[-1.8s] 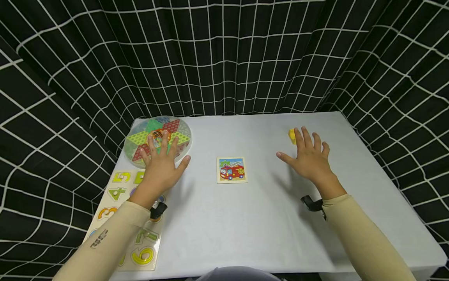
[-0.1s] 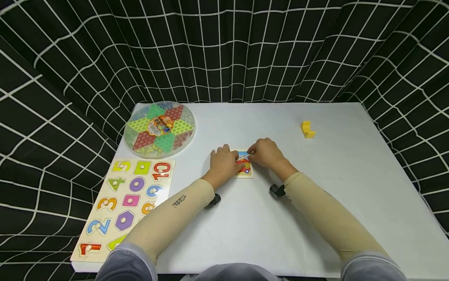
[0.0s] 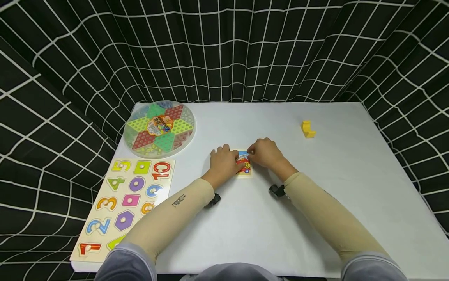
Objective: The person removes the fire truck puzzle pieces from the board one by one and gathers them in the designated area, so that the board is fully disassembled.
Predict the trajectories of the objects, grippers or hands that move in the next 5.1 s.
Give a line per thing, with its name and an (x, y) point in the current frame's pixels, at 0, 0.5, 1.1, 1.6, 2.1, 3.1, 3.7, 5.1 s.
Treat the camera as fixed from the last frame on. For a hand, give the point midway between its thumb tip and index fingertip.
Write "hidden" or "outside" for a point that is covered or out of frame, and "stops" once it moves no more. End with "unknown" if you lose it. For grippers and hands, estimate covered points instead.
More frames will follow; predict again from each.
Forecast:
blue sky corner puzzle piece with red spot: (245, 156) (244, 155) (245, 155) (292, 149) stops
blue and green edge puzzle piece: (239, 155) (239, 155) (239, 155) (239, 155) (239, 155) (237, 155) (273, 149) (278, 150)
left hand: (245, 163) (245, 163) (245, 162) (245, 162) (243, 162) (235, 161) (235, 161) (234, 169)
right hand: (253, 155) (252, 156) (254, 155) (298, 150) (297, 147) (248, 156) (285, 151) (236, 152)

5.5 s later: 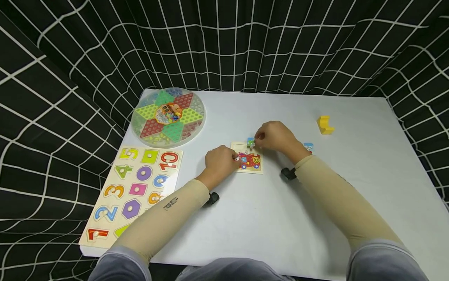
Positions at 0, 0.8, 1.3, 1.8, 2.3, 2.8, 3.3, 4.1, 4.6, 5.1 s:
green tree corner puzzle piece: (251, 143) (268, 144) stops
red and yellow hose reel puzzle piece: (256, 159) (256, 159) (253, 160) (253, 159) (301, 159) (310, 161) stops
red and blue center puzzle piece: (248, 158) (248, 158) (248, 158) (248, 158) (248, 158) (248, 158) (248, 158) (243, 158) (288, 159) (294, 163)
left hand: (243, 162) (249, 163) (252, 165) (252, 165) (250, 163) (246, 162) stops
right hand: (261, 141) (272, 150) (262, 160) (265, 159) (310, 161) (317, 162) (269, 157) (257, 154) (297, 157) (303, 162)

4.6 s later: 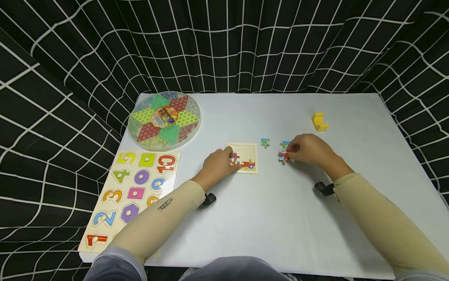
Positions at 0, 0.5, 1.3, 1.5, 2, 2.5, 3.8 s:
truck windshield puzzle piece: (234, 158) (234, 158) (234, 158) (235, 159) (234, 159) (233, 159) (267, 156)
right hand: (293, 155) (299, 160) (250, 156) (245, 157) (244, 158) (245, 157) (270, 162)

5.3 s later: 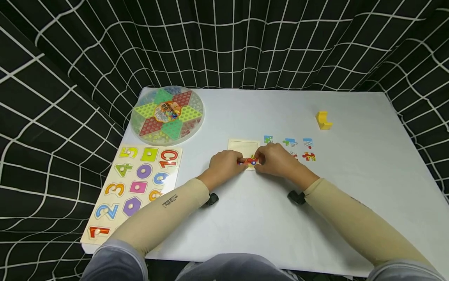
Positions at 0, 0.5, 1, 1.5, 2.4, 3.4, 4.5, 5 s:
truck rear wheel corner puzzle piece: (253, 162) (252, 163) (252, 164) (300, 168) hidden hidden (311, 168) (311, 168)
truck front wheel edge puzzle piece: (246, 162) (246, 162) (246, 162) (246, 162) (243, 161) (268, 166) hidden hidden
left hand: (250, 165) (250, 165) (249, 166) (249, 166) (241, 163) (241, 163) (238, 157) (238, 159)
right hand: (261, 164) (259, 165) (259, 166) (306, 171) (281, 166) (281, 170) (257, 162) (244, 160)

